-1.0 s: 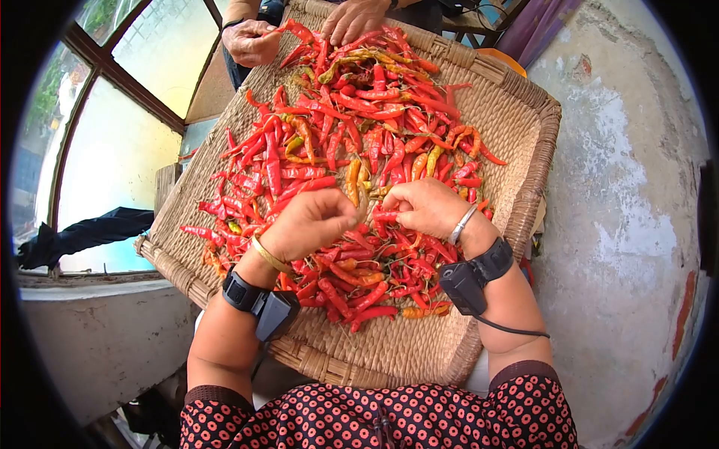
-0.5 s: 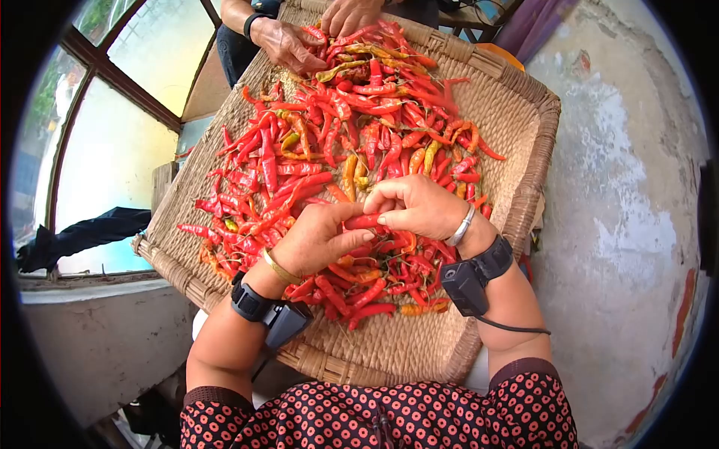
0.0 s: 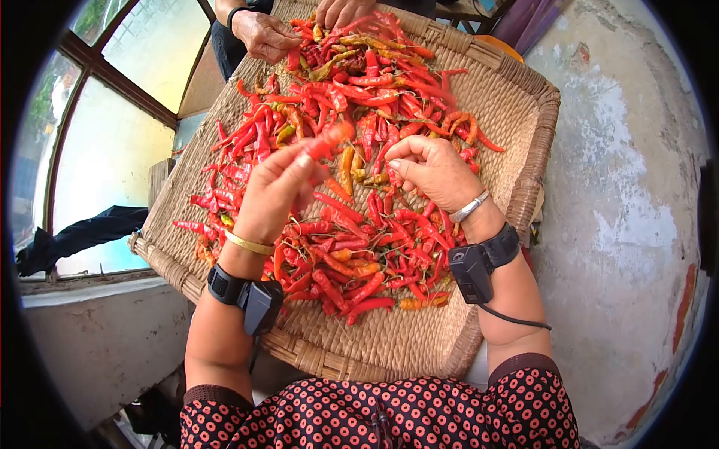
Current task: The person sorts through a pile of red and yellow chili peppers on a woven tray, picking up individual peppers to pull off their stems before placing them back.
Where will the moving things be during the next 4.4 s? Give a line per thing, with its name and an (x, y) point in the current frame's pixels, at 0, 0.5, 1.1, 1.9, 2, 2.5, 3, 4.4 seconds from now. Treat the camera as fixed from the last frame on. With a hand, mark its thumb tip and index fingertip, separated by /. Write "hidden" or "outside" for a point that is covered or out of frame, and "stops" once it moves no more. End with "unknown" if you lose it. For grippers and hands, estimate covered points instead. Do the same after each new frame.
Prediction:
slender red chili pepper: hidden hidden (347, 212) (318, 90) stops
curved red chili pepper: hidden hidden hidden (382, 220) (380, 220) (367, 191) hidden hidden
left hand: (305, 156)/(319, 146) (363, 245)/(366, 227) (364, 221)/(360, 181) (290, 140)/(296, 123) (301, 154)/(304, 138) (356, 211)/(355, 210) (337, 213)/(345, 192) (368, 224)/(369, 208)
right hand: (390, 164)/(388, 165) (394, 194)/(389, 181) (391, 181)/(388, 177) (393, 191)/(397, 178) (399, 222)/(402, 209) (392, 178)/(384, 149) (385, 207)/(371, 190) (379, 212)/(392, 209)

